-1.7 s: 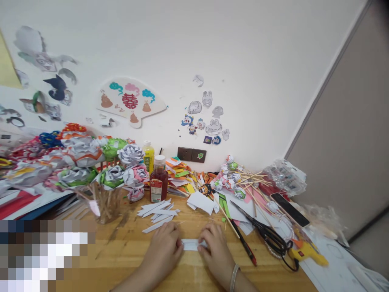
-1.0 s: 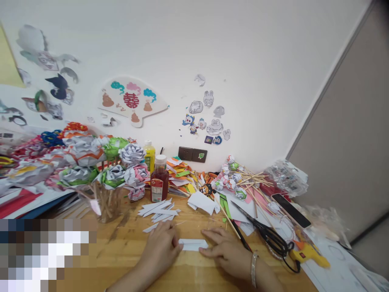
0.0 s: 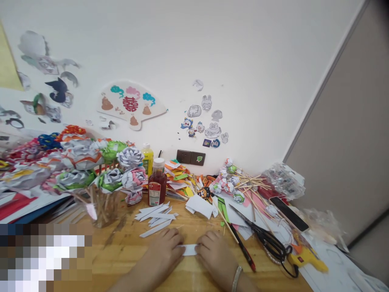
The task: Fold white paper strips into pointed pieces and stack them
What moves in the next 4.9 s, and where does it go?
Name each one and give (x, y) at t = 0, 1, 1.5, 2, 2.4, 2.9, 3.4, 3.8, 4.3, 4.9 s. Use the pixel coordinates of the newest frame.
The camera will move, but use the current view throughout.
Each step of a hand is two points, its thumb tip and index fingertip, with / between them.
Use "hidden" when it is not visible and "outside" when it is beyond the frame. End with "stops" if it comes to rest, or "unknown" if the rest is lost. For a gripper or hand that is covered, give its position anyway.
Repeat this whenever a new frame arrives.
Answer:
white paper strip: (190, 250) (189, 253) (191, 256) (191, 254) (191, 255) (192, 253) (194, 253) (193, 251) (194, 243) (192, 265)
left hand: (184, 251)/(185, 254) (183, 252)/(184, 251) (187, 251)/(186, 260) (189, 251)/(190, 252) (191, 249)/(187, 258) (192, 256)/(190, 255) (190, 252)/(187, 259) (188, 249)/(183, 261) (187, 238)/(182, 251) (191, 262)/(187, 274)
right hand: (195, 253)/(195, 253) (196, 258)/(194, 254) (197, 250)/(196, 257) (198, 255)/(192, 255) (197, 258)/(193, 259) (196, 258)/(193, 253) (196, 256)/(194, 250) (199, 251)/(199, 254) (207, 241)/(202, 236) (196, 265)/(191, 261)

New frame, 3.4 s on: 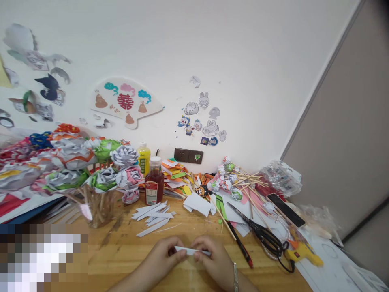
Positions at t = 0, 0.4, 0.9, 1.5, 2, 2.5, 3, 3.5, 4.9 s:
white paper strip: (191, 251) (191, 249) (192, 242) (189, 263) (189, 265) (191, 259) (189, 244) (168, 214) (154, 214)
left hand: (188, 251)/(184, 258) (185, 247)/(181, 259) (184, 237)/(179, 250) (188, 261)/(184, 272) (194, 266)/(190, 273) unknown
right hand: (194, 254)/(192, 248) (197, 249)/(196, 253) (204, 240)/(200, 234) (193, 263)/(188, 259) (191, 267)/(186, 256) (192, 262)/(190, 262) (200, 245)/(201, 257) (201, 245)/(196, 248) (205, 210)/(203, 215)

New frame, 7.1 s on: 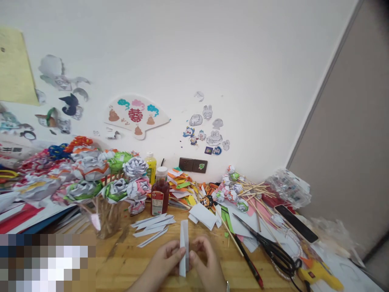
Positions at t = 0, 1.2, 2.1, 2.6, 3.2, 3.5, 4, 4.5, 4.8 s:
white paper strip: (184, 247) (189, 263) (188, 267) (190, 268) (190, 271) (189, 266) (189, 267) (193, 262) (196, 256)
left hand: (188, 250)/(190, 255) (196, 267)/(190, 272) (197, 270)/(192, 275) (198, 274)/(192, 282) (199, 277)/(188, 283) (196, 270)/(187, 274) (196, 269)/(194, 278) (195, 264)/(189, 279) (194, 265)/(190, 276)
right hand: (192, 253)/(191, 247) (193, 245)/(195, 249) (188, 255)/(189, 255) (193, 248)/(189, 261) (195, 245)/(188, 254) (191, 255)/(191, 246) (187, 258)/(189, 254) (192, 249)/(195, 249) (196, 243)/(198, 246)

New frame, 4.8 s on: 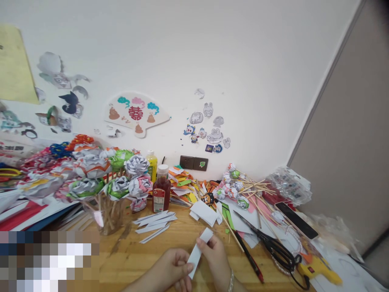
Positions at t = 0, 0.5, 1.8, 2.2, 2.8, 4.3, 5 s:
white paper strip: (198, 251) (194, 255) (192, 267) (194, 258) (183, 235) (186, 229) (189, 230)
left hand: (196, 260)/(191, 270) (196, 254)/(188, 277) (196, 257)/(185, 273) (194, 253)/(192, 257) (179, 228)/(184, 238) (188, 241)/(190, 256) (190, 242)/(189, 250)
right hand: (197, 239)/(200, 242) (193, 250)/(191, 247) (197, 241)/(185, 249) (205, 231)/(198, 231) (196, 240)/(191, 236) (192, 260)/(185, 245) (195, 249)/(190, 250)

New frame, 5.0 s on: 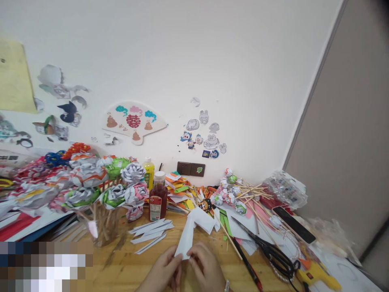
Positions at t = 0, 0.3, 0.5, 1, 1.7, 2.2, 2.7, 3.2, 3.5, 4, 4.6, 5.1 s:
left hand: (186, 251)/(186, 260) (186, 251)/(186, 258) (185, 250)/(184, 259) (189, 254)/(189, 261) (186, 249)/(185, 260) (189, 254)/(188, 262) (191, 257)/(188, 265) (192, 261)/(188, 264) stops
right hand: (192, 259)/(187, 260) (190, 259)/(182, 260) (189, 262)/(181, 262) (189, 256)/(187, 253) (187, 260)/(183, 264) (190, 261)/(185, 255) (191, 259)/(187, 255) (193, 257)/(187, 253) stops

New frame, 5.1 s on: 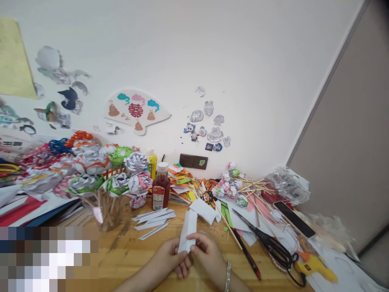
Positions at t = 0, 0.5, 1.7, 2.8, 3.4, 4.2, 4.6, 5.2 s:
white paper strip: (188, 230) (189, 230) (190, 232) (187, 231) (187, 231) (187, 261) (189, 265) (190, 266)
left hand: (193, 250)/(191, 251) (193, 250)/(192, 251) (192, 257)/(191, 255) (192, 251)/(190, 250) (182, 231)/(174, 238) (188, 239)/(182, 250) stops
right hand: (194, 249)/(188, 240) (194, 249)/(188, 239) (194, 251)/(188, 244) (199, 232)/(193, 234) (205, 229)/(201, 242) (192, 248)/(188, 237) (194, 248)/(183, 240) (192, 248)/(184, 241)

